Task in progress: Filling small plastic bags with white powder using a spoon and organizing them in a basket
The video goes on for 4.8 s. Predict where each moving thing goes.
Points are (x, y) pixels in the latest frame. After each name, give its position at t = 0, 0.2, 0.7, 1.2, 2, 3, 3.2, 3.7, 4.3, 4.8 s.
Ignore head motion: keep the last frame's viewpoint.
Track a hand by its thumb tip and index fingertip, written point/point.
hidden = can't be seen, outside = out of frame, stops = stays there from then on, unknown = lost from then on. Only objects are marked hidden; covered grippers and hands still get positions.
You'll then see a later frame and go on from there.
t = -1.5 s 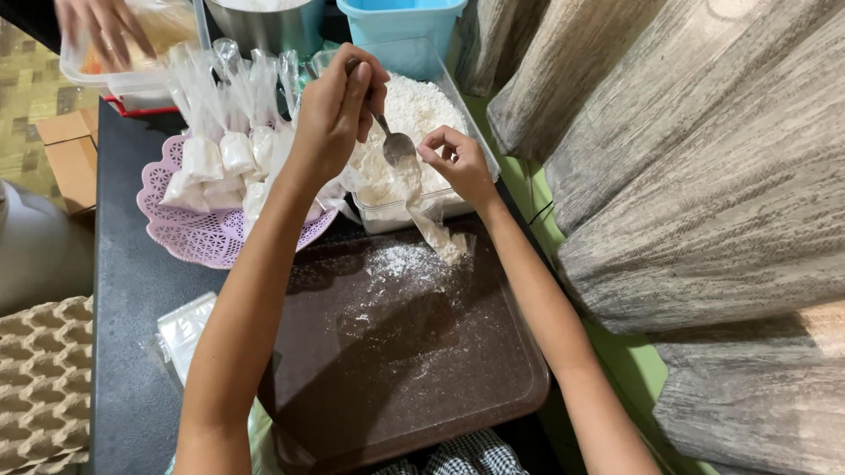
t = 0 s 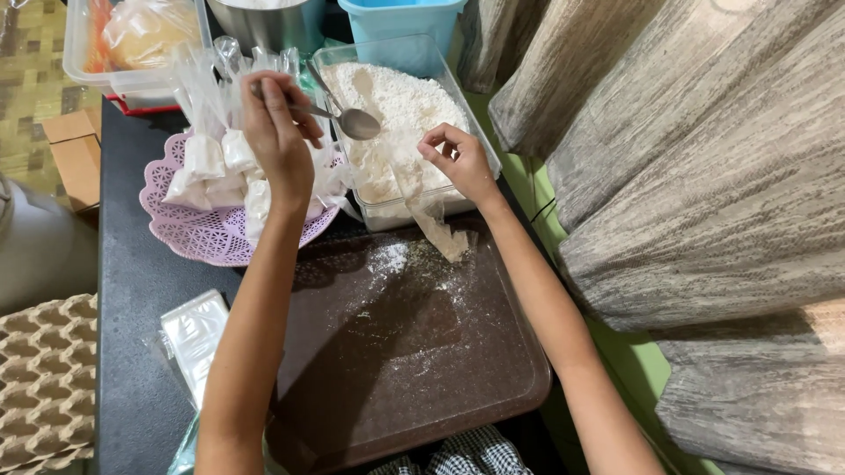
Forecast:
metal spoon: (330, 115) (344, 129) (365, 165) (357, 161) (309, 102) (332, 93) (335, 94) (345, 102) (367, 103) (372, 95)
left hand: (270, 83)/(290, 85) (314, 103)/(329, 108) (333, 130)/(352, 142) (307, 129)/(330, 135) (222, 64)/(251, 65) (264, 22)/(296, 38) (275, 25)/(305, 42) (287, 24)/(316, 45) (332, 23)/(355, 44) (339, 16)/(361, 43)

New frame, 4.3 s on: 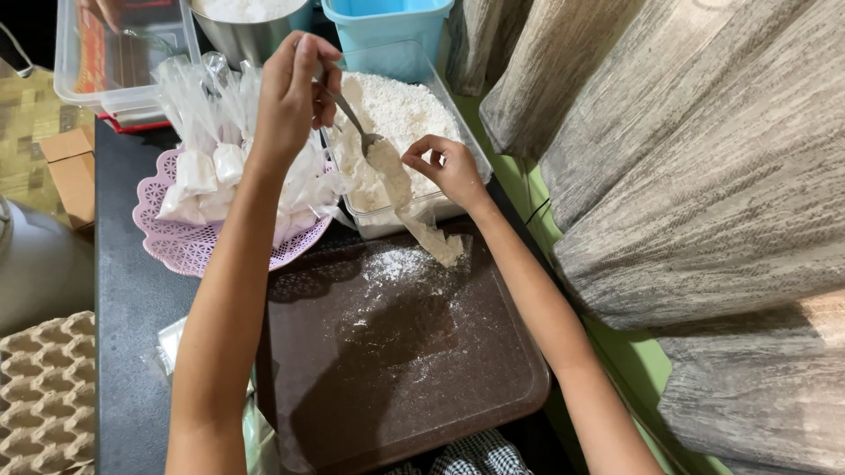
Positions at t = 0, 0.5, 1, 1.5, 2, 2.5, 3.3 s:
metal spoon: (351, 116) (355, 109) (359, 104) (327, 95) (327, 143) (328, 151) (322, 144)
left hand: (311, 39)/(337, 58) (318, 32)/(342, 57) (326, 32)/(348, 59) (272, 63)/(301, 72) (269, 126)/(302, 131) (258, 127)/(295, 131) (232, 120)/(262, 121)

